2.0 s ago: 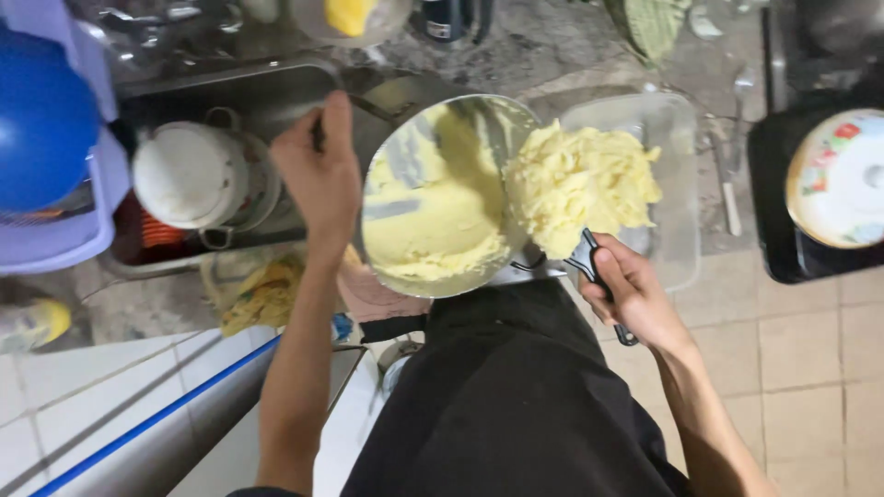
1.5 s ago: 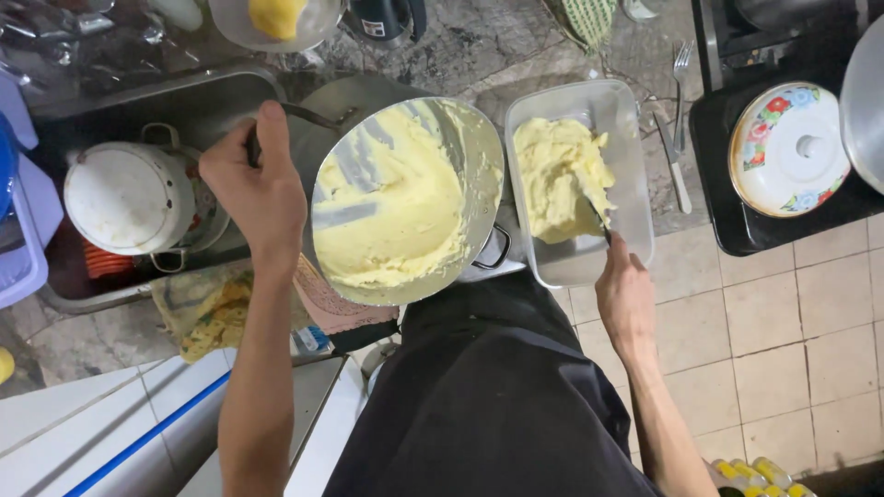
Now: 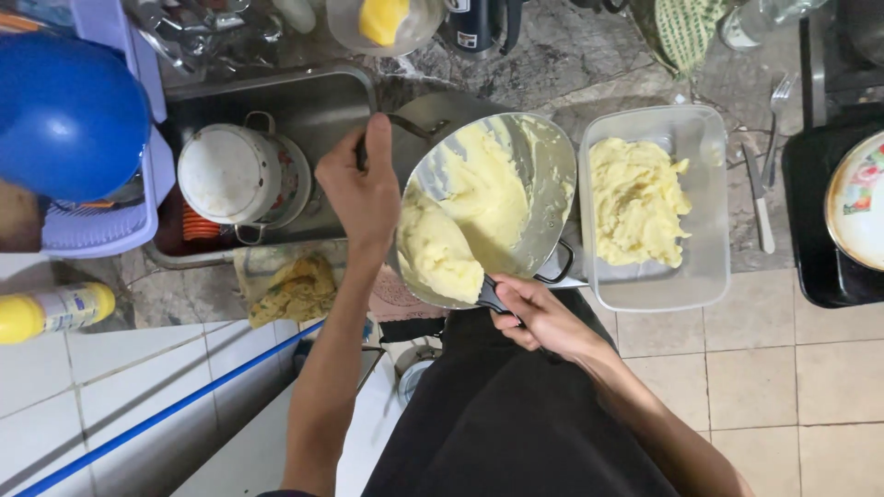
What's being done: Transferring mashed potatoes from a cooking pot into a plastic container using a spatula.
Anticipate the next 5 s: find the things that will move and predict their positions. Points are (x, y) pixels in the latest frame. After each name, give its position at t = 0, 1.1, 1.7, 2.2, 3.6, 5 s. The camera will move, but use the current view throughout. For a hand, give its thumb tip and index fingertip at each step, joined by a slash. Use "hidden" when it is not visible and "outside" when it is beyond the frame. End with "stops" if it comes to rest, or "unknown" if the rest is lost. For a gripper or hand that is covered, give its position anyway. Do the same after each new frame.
metal cooking pot with black handles: (481, 202) (494, 200) (462, 197) (446, 205) (462, 188) (468, 205)
black plastic spatula: (488, 293) (722, 297) (678, 278) (503, 236) (557, 378) (608, 274)
left hand: (379, 119)/(380, 162) (396, 92)/(378, 142) (366, 96)/(351, 146) (345, 99)/(334, 147) (338, 98)/(344, 147) (365, 112)/(361, 148)
right hand: (501, 286)/(473, 280) (732, 296)/(699, 292) (691, 305)/(693, 281) (521, 284)/(516, 246) (569, 373)/(565, 391) (603, 288)/(607, 257)

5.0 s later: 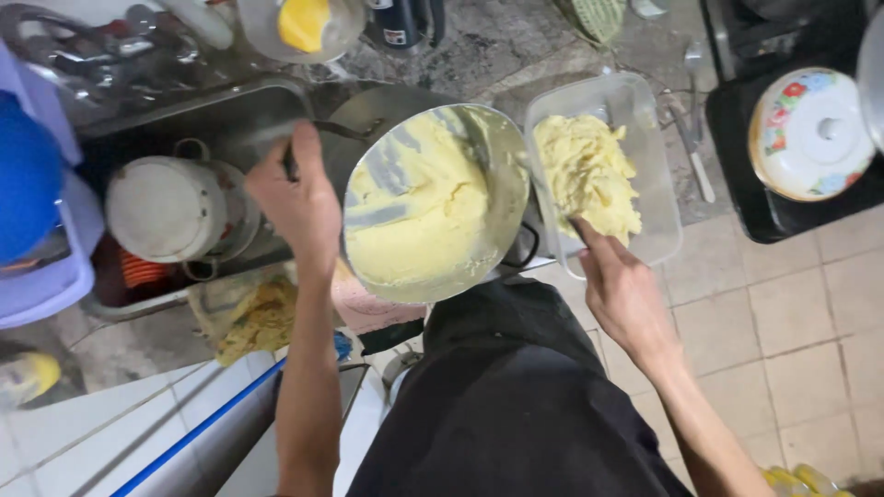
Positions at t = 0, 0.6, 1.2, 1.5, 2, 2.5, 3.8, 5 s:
metal cooking pot with black handles: (430, 195) (440, 184) (436, 171) (431, 184) (435, 184) (438, 181) (391, 217) (388, 209)
black plastic spatula: (586, 232) (395, 283) (396, 234) (427, 264) (405, 222) (380, 263) (401, 213) (380, 219)
left hand: (300, 123)/(308, 162) (296, 137)/(307, 181) (306, 136)/(304, 187) (317, 136)/(305, 188) (349, 134)/(329, 178) (358, 134)/(347, 164) (214, 151)/(241, 190) (226, 146)/(247, 177)
right hand: (584, 247)/(581, 215) (429, 295)/(410, 271) (442, 269)/(409, 241) (472, 275)/(441, 250) (444, 245)/(405, 219) (429, 283)/(424, 278) (421, 230)/(382, 189) (405, 234)/(360, 201)

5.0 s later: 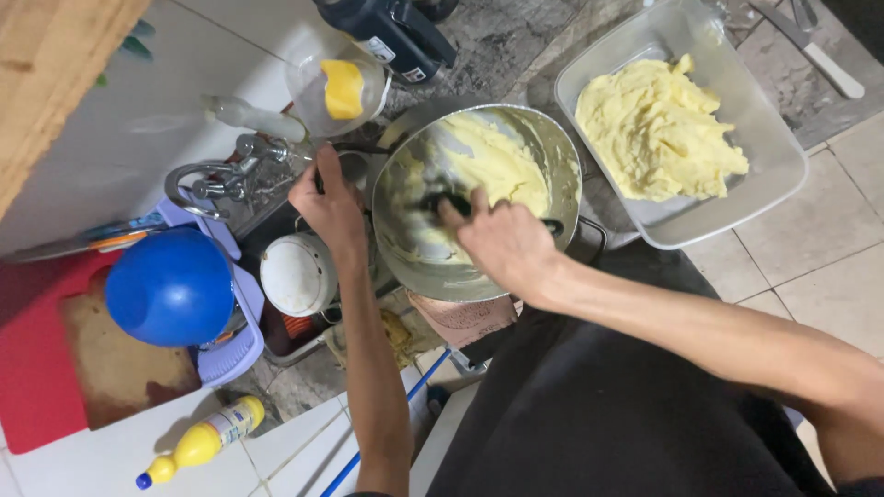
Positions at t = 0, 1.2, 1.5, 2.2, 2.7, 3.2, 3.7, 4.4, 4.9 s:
metal cooking pot with black handles: (474, 199) (504, 193) (504, 188) (517, 180) (517, 160) (498, 170) (509, 187) (532, 169) (533, 166)
black plastic spatula: (467, 208) (508, 167) (511, 157) (526, 188) (480, 241) (454, 191) (484, 226) (563, 192) (527, 254)
left hand: (325, 151)/(346, 176) (380, 126)/(376, 167) (384, 125)/(374, 169) (391, 116)/(380, 165) (379, 115)/(380, 158) (359, 141)/(365, 188) (389, 144)/(380, 189) (465, 120)/(454, 132) (478, 129)/(458, 162)
right hand: (492, 224)/(448, 191) (531, 194)/(517, 178) (535, 191)/(522, 175) (527, 239)/(524, 195) (495, 263)/(486, 238) (471, 234)/(463, 229) (535, 256)/(504, 223) (613, 231)/(586, 204) (537, 259)/(522, 243)

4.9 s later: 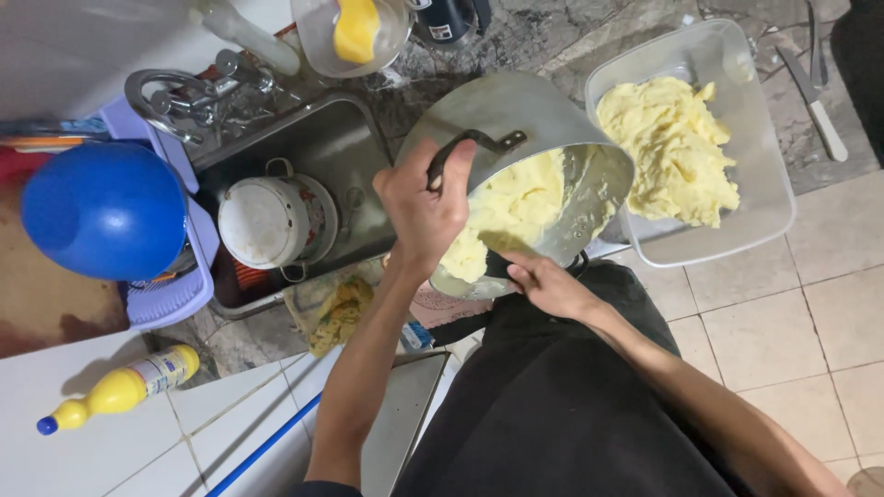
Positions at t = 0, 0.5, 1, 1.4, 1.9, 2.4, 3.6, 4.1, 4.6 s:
metal cooking pot with black handles: (517, 179) (516, 201) (526, 171) (536, 166) (529, 170) (456, 199) (448, 209) (445, 197) (440, 200)
black plastic spatula: (500, 265) (550, 274) (814, 174) (792, 144) (602, 162) (433, 245) (440, 229) (461, 223) (475, 228)
left hand: (465, 144)/(444, 176) (414, 115)/(404, 157) (410, 84)/(407, 127) (430, 82)/(424, 123) (454, 85)/(446, 108) (328, 155)/(343, 188) (364, 167)/(372, 190) (364, 161)/(374, 192) (371, 160)/(377, 193)
right hand: (510, 270)/(495, 255) (567, 281)/(548, 263) (818, 210)/(816, 172) (804, 200)/(796, 150) (659, 208)/(609, 154) (477, 274)/(446, 228) (464, 254)/(462, 205) (484, 270)/(468, 218) (491, 274)/(487, 233)

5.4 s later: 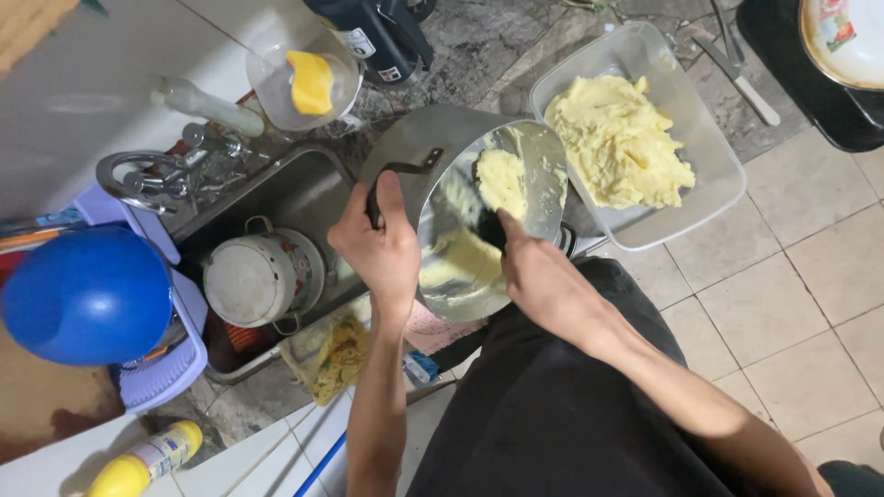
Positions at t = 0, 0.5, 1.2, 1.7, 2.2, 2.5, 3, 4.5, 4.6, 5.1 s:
metal cooking pot with black handles: (467, 211) (481, 217) (484, 212) (487, 217) (484, 213) (477, 216) (449, 203) (486, 205) stops
black plastic spatula: (492, 229) (482, 220) (493, 320) (562, 308) (604, 394) (537, 323) (507, 263) (710, 259) (731, 257) (698, 250)
left hand: (386, 171)/(392, 195) (380, 161)/(387, 189) (361, 141)/(374, 185) (358, 145)/(367, 197) (354, 138)/(368, 187) (386, 143)/(391, 176) (422, 159)/(417, 179) (384, 156)/(384, 187) (384, 157)/(383, 192) (392, 144)/(390, 177)
right hand: (520, 271)/(506, 201) (508, 279)/(487, 209) (537, 392)/(508, 316) (582, 336)/(575, 323) (621, 392)/(616, 370) (560, 321)/(556, 333) (558, 284)/(524, 247) (723, 283)/(709, 262) (731, 293)/(734, 265) (713, 292)/(709, 247)

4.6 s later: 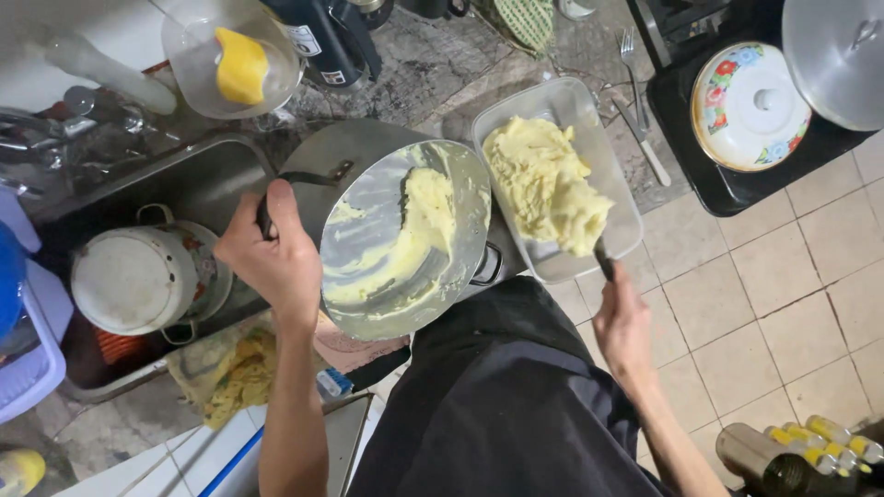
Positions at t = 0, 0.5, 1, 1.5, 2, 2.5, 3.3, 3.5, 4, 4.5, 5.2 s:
metal cooking pot with black handles: (391, 228) (393, 223) (357, 230) (345, 219) (348, 202) (386, 230) (432, 237) (437, 234) (415, 222) (403, 197) (404, 189)
black plastic spatula: (601, 254) (575, 251) (455, 208) (429, 243) (424, 246) (420, 288) (616, 180) (619, 190) (555, 209) (474, 291) (497, 305)
left hand: (276, 181)/(278, 218) (283, 167)/(285, 202) (346, 184)/(338, 212) (328, 185)/(320, 216) (330, 187)/(318, 221) (304, 187)/(304, 203) (308, 174)/(309, 204) (311, 175)/(311, 194) (274, 150)/(273, 199) (247, 122)/(261, 153) (249, 115)/(266, 163)
right hand: (604, 284)/(604, 260) (591, 285)/(583, 248) (467, 228)/(448, 204) (463, 263)/(430, 232) (437, 252)/(424, 239) (433, 284)/(416, 282) (645, 221)/(636, 186) (633, 216)/(618, 186) (594, 260)/(570, 215) (503, 335)/(484, 293) (513, 303)/(516, 319)

